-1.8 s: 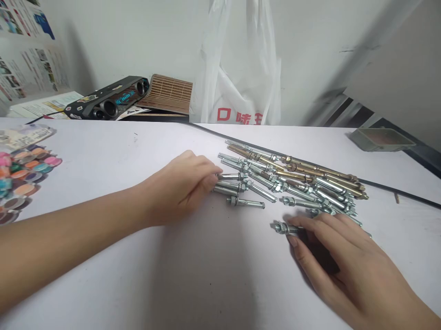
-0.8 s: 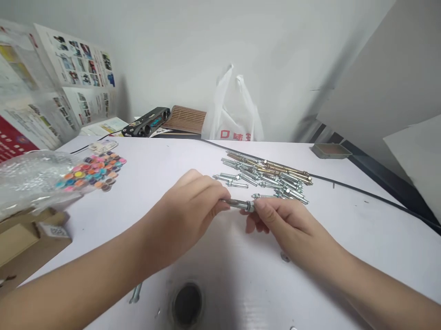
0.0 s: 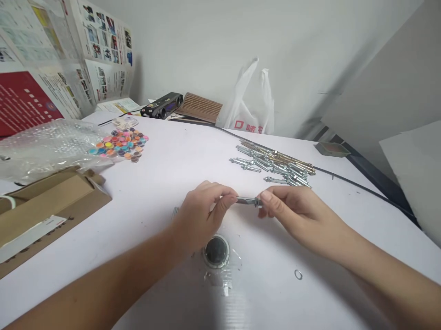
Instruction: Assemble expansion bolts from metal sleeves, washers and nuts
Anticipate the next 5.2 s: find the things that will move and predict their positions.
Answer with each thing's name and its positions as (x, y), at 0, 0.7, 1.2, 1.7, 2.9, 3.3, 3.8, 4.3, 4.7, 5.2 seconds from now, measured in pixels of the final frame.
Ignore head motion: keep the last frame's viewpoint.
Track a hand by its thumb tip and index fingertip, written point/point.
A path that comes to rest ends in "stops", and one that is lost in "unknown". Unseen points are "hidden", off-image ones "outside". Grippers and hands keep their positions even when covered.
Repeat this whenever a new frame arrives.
silver expansion bolt with sleeve: (244, 201) (237, 196) (234, 193) (232, 191) (235, 200) (235, 199) (228, 200) (224, 195) (228, 200) (227, 199)
silver hex nut: (259, 202) (250, 198) (251, 195) (248, 194) (252, 205) (253, 203) (275, 214) (298, 227) (320, 238) (263, 196)
thin split ring washer: (298, 274) (298, 274) (298, 274) (298, 274) (298, 274) (298, 274) (298, 274) (298, 274) (295, 236) (236, 197)
left hand: (234, 196)/(237, 201) (226, 190)/(228, 196) (223, 187)/(226, 194) (221, 185)/(224, 192) (227, 189)/(225, 204) (228, 189)/(219, 209) (223, 204)/(212, 209) (220, 200)/(208, 207) stops
right hand: (259, 202)/(260, 210) (247, 201)/(256, 218) (250, 196)/(252, 208) (248, 193)/(244, 202) (251, 199)/(253, 226) (259, 212)/(249, 203) unknown

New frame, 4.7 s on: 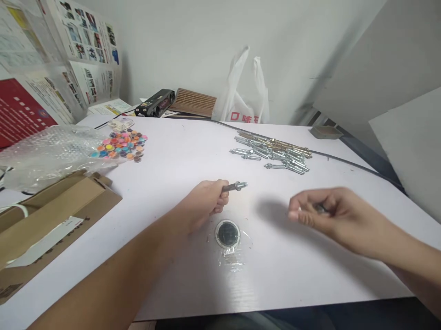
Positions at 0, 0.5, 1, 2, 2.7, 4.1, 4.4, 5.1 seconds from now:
silver expansion bolt with sleeve: (234, 187) (232, 186) (230, 180) (224, 177) (220, 173) (241, 156) (242, 142) hidden
silver hex nut: (320, 208) (268, 176) (257, 176) (240, 177) (235, 172) hidden hidden hidden
thin split ring washer: (298, 211) (243, 181) (236, 178) (234, 177) (229, 173) hidden hidden hidden
silver metal sleeve: hidden hidden hidden hidden hidden hidden (182, 214) (192, 202)
left hand: (229, 187)/(219, 194) (228, 185)/(219, 195) (226, 184)/(216, 192) (209, 165)/(209, 189) (203, 162)/(202, 185) (207, 163)/(219, 188) (204, 173)/(187, 189) (191, 209)/(179, 211)
right hand: (290, 221)/(296, 224) (240, 183)/(247, 188) (250, 167)/(244, 165) (238, 190)/(236, 170) (242, 200)/(243, 189) (250, 156)/(254, 169) (247, 145)/(249, 147) (295, 207)/(304, 211)

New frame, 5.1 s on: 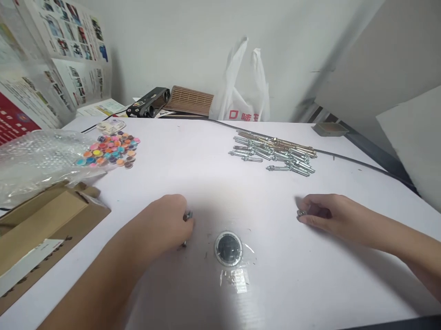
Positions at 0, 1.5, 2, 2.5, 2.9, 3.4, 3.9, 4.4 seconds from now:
flat metal washer: (300, 214) hidden hidden hidden hidden (212, 196) (220, 178) (220, 184)
silver threaded bolt: (185, 242) (213, 207) (215, 204) (218, 194) (216, 186) (207, 175) (219, 183) (220, 187)
silver metal sleeve: (188, 215) (203, 187) (202, 186) (204, 185) (216, 189) (207, 180) (213, 188) (215, 189)
left hand: (188, 222)/(173, 226) (205, 174)/(210, 170) (206, 171)/(209, 177) (206, 171)/(202, 169) (228, 192)/(230, 186) (214, 181)/(221, 190) (216, 191)/(224, 198) (218, 194)/(222, 204)
right hand: (302, 216)/(312, 220) (222, 218)/(241, 226) (223, 214)/(243, 224) (221, 201)/(225, 213) (220, 201)/(214, 192) (217, 192)/(215, 183) (231, 178)/(227, 170) (230, 189)/(226, 179)

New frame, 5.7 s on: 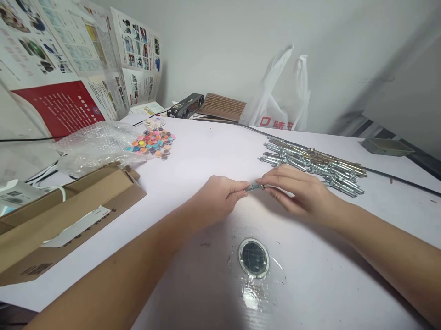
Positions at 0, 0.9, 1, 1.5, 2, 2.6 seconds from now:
left hand: (244, 193)/(253, 195) (247, 194)/(255, 198) (248, 194)/(256, 198) (245, 193)/(251, 197) (249, 195)/(257, 180) (241, 183)/(238, 197)
right hand: (271, 193)/(257, 186) (264, 194)/(272, 205) (264, 193)/(276, 209) (265, 196)/(259, 195) (261, 188)/(272, 213) (269, 193)/(267, 194)

